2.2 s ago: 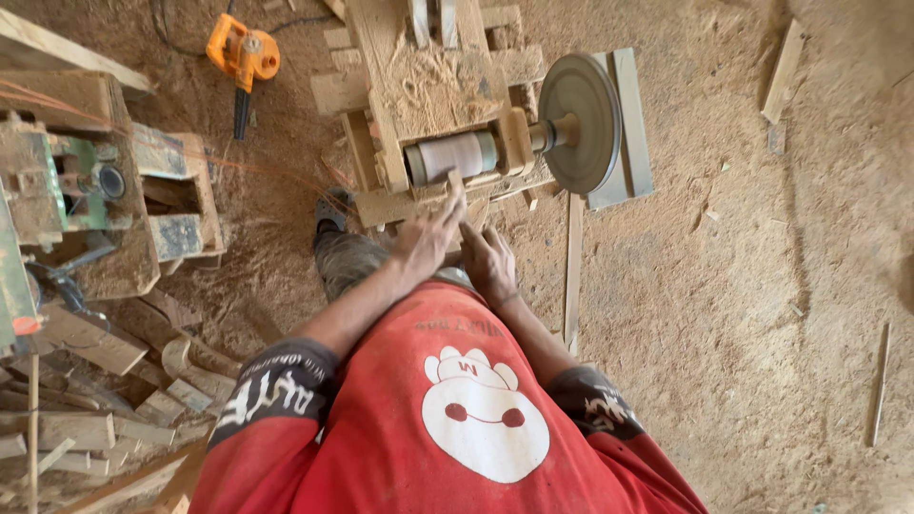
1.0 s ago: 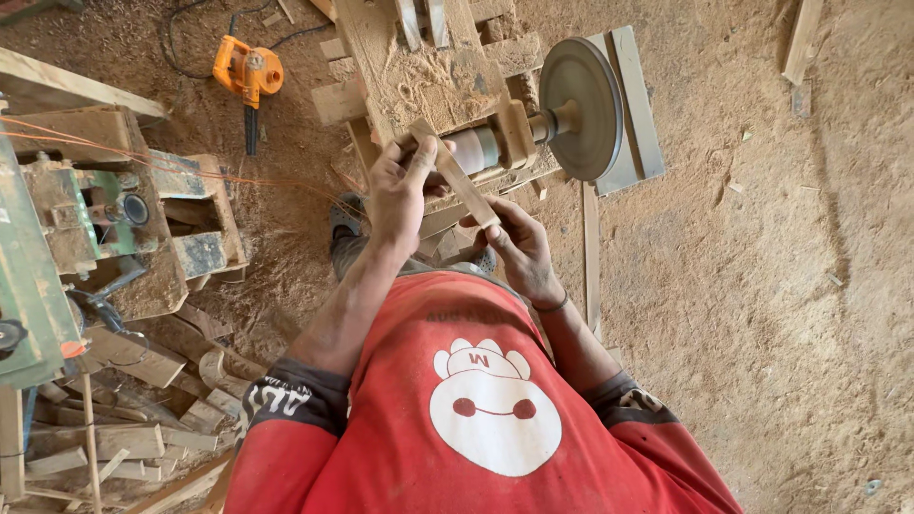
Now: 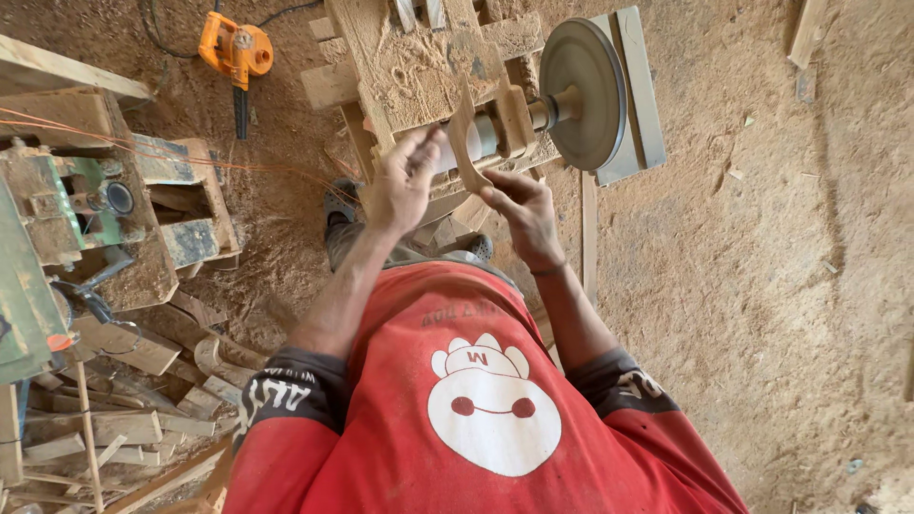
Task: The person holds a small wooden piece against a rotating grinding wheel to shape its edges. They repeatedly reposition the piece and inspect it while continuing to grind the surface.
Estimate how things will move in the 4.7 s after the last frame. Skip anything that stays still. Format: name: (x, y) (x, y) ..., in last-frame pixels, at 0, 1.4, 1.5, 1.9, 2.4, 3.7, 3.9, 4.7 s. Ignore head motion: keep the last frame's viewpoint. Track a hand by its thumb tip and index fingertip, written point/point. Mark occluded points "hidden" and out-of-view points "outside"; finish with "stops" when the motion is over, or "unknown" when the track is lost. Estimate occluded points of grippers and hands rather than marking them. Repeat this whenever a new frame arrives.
curved wooden piece: (461, 140) (455, 124) (455, 127) (468, 157) (457, 107) (502, 159) (497, 155) (462, 126)
left hand: (433, 152)/(440, 134) (451, 83)/(444, 84) (452, 88)/(445, 86) (466, 121)/(458, 121) (453, 72)/(438, 67) (496, 201)/(503, 173) (483, 198)/(493, 172) (451, 84)/(445, 62)
right hand: (487, 193)/(486, 174) (457, 173)/(467, 155) (458, 175)/(468, 159) (468, 200)/(476, 185) (459, 158)/(468, 142) (519, 222)/(500, 199) (512, 224)/(495, 197) (480, 182)/(485, 162)

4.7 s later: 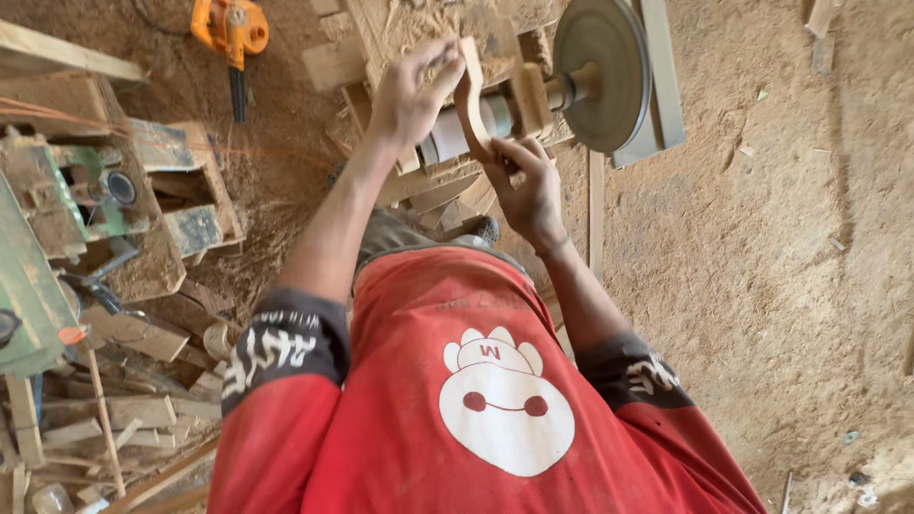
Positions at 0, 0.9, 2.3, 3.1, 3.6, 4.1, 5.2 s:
curved wooden piece: (470, 103) (457, 86) (453, 99) (456, 113) (467, 139) (521, 135) (475, 162)
left hand: (459, 58)/(450, 34) (454, 31)/(452, 35) (451, 48)/(445, 53) (454, 63)/(448, 68) (467, 96)/(460, 104) (496, 178)/(507, 166) (450, 141)/(475, 168)
right hand: (489, 162)/(494, 141) (460, 139)/(468, 115) (461, 155)/(470, 133) (462, 166)/(472, 145) (471, 184)/(478, 166) (537, 207)/(511, 181) (507, 138)/(520, 124)

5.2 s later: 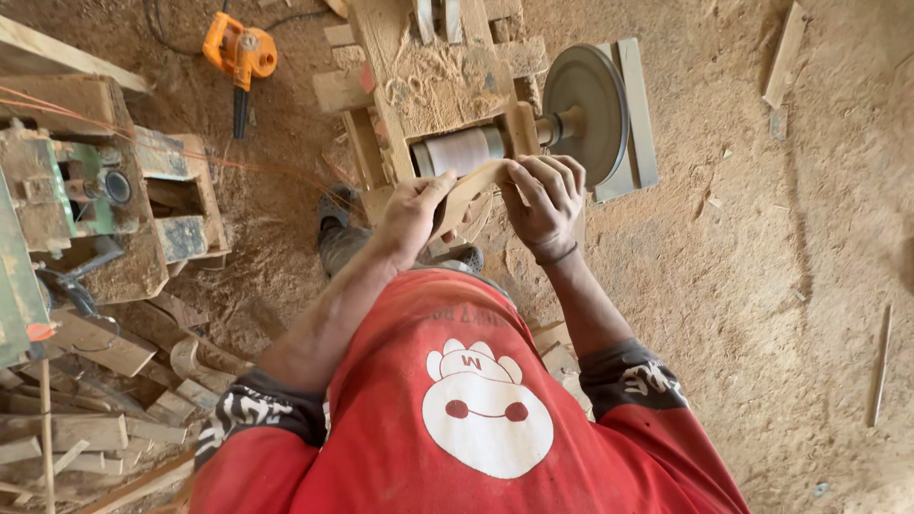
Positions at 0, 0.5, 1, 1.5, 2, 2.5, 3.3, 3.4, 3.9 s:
curved wooden piece: (468, 193) (456, 152) (452, 151) (458, 161) (452, 144) (450, 154) (449, 144) (450, 150) (478, 180)
left hand: (446, 172)/(468, 199) (447, 124)/(435, 105) (453, 110)/(445, 106) (461, 127)/(452, 124) (454, 104)/(446, 100) (455, 116)/(446, 113) (452, 106)/(443, 104) (452, 113)/(444, 111) (465, 153)/(455, 139)
right hand: (499, 173)/(512, 161) (460, 191)/(465, 176) (455, 186)/(458, 173) (460, 200)/(464, 185) (455, 177)/(458, 166) (451, 190)/(457, 178) (452, 177)/(457, 170) (452, 184)/(457, 176) (480, 226)/(487, 208)

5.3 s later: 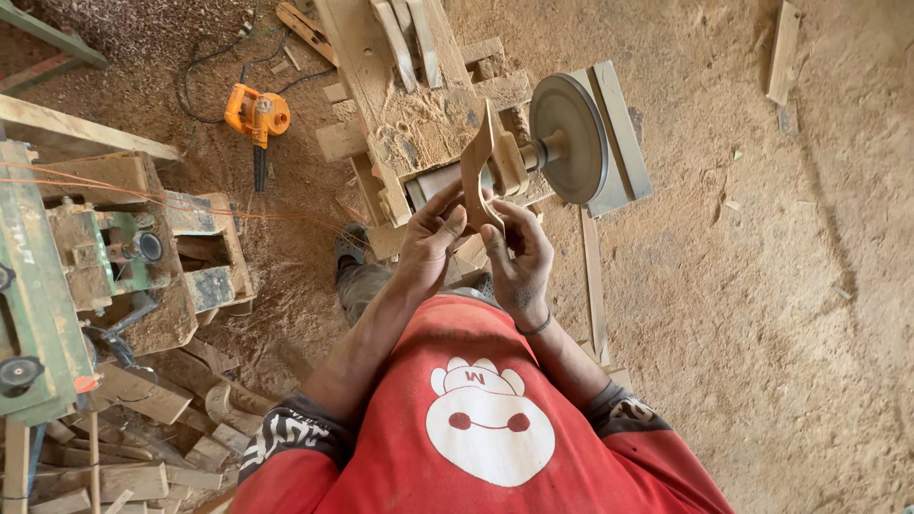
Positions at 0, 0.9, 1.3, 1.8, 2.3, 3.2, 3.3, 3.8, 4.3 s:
curved wooden piece: (476, 168) (427, 170) (440, 191) (429, 100) (411, 67) (375, 82) stops
curved wooden piece: hidden hidden hidden hidden hidden outside outside outside (333, 225)
left hand: (464, 215)/(469, 178) (428, 194)/(445, 186) (470, 238)/(471, 230) (448, 243)/(446, 228) (376, 240)/(371, 229) (242, 487)/(251, 482) outside outside (357, 261)/(359, 253)
right hand: (487, 228)/(494, 205) (475, 234)/(479, 222) (481, 255)/(475, 246) (449, 126)/(449, 126) (454, 119)/(468, 111) (350, 282)/(344, 281) (347, 262)/(342, 260) (328, 278)/(322, 271) (369, 247)/(360, 239)

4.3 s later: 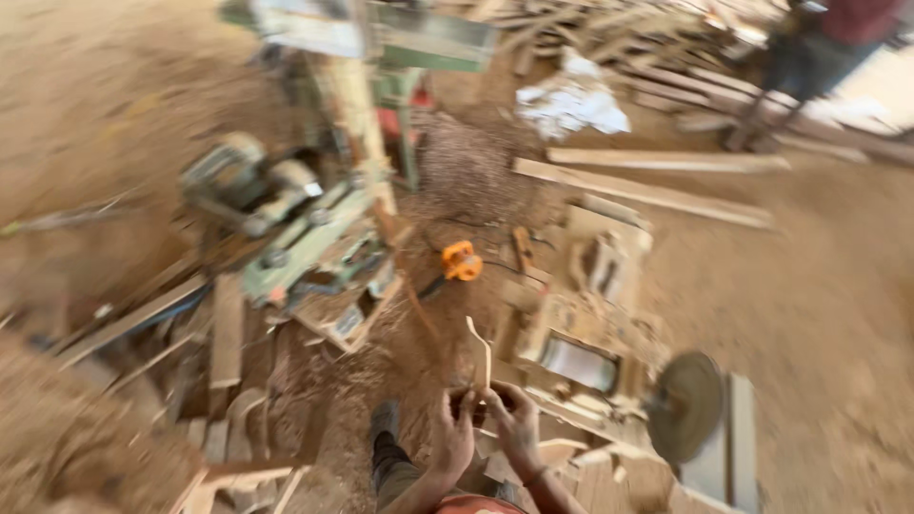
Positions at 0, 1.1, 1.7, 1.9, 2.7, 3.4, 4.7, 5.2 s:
curved wooden piece: (483, 357) (569, 410) (564, 402) (565, 405) (568, 398) (567, 413) (565, 422) (570, 405)
left hand: (470, 395)/(472, 393) (544, 393)/(570, 395) (536, 382)/(563, 390) (537, 385)/(564, 393) (539, 382)/(568, 385) (539, 401)/(569, 400) (541, 409)/(571, 413) (545, 391)/(572, 393)
right hand: (486, 393)/(481, 385) (553, 436)/(563, 440) (547, 428)/(558, 432) (546, 432)/(557, 436) (551, 422)/(561, 424) (550, 426)/(563, 431) stops

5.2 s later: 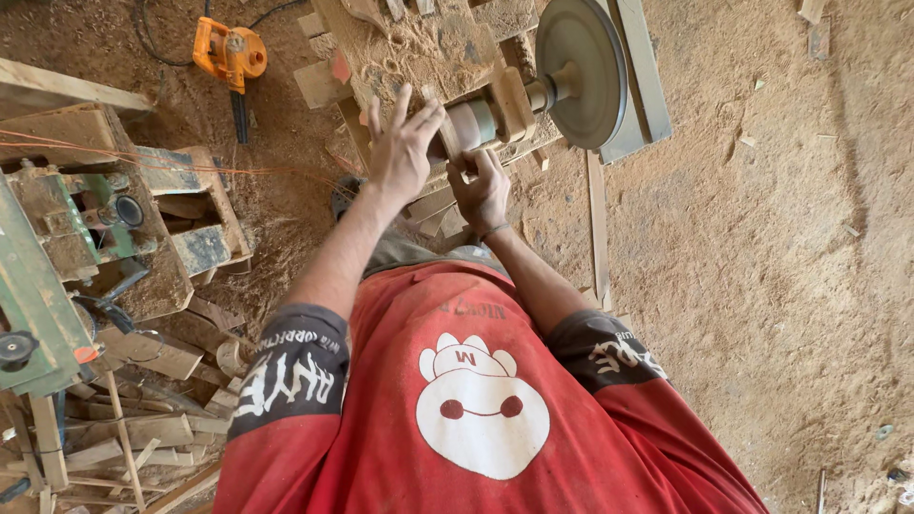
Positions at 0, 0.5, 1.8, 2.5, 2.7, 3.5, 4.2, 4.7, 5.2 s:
curved wooden piece: (447, 136) (454, 144) (438, 109) (446, 131) (451, 140) (476, 152) (477, 153) (453, 122) (438, 93)
left hand: (418, 133)/(442, 111) (428, 145)/(453, 125) (412, 109)/(432, 79) (422, 132)/(444, 104) (425, 140)/(449, 113) (440, 180)/(441, 147) (437, 150)/(443, 121) (422, 138)/(444, 98) (414, 100)/(430, 60)
right hand: (451, 164)/(461, 161) (449, 167)/(464, 163) (443, 144)/(451, 140) (442, 159)/(456, 157) (444, 159)/(457, 157) (470, 187)/(477, 182) (494, 180)/(477, 170) (456, 158)/(465, 153) (443, 126)/(452, 119)

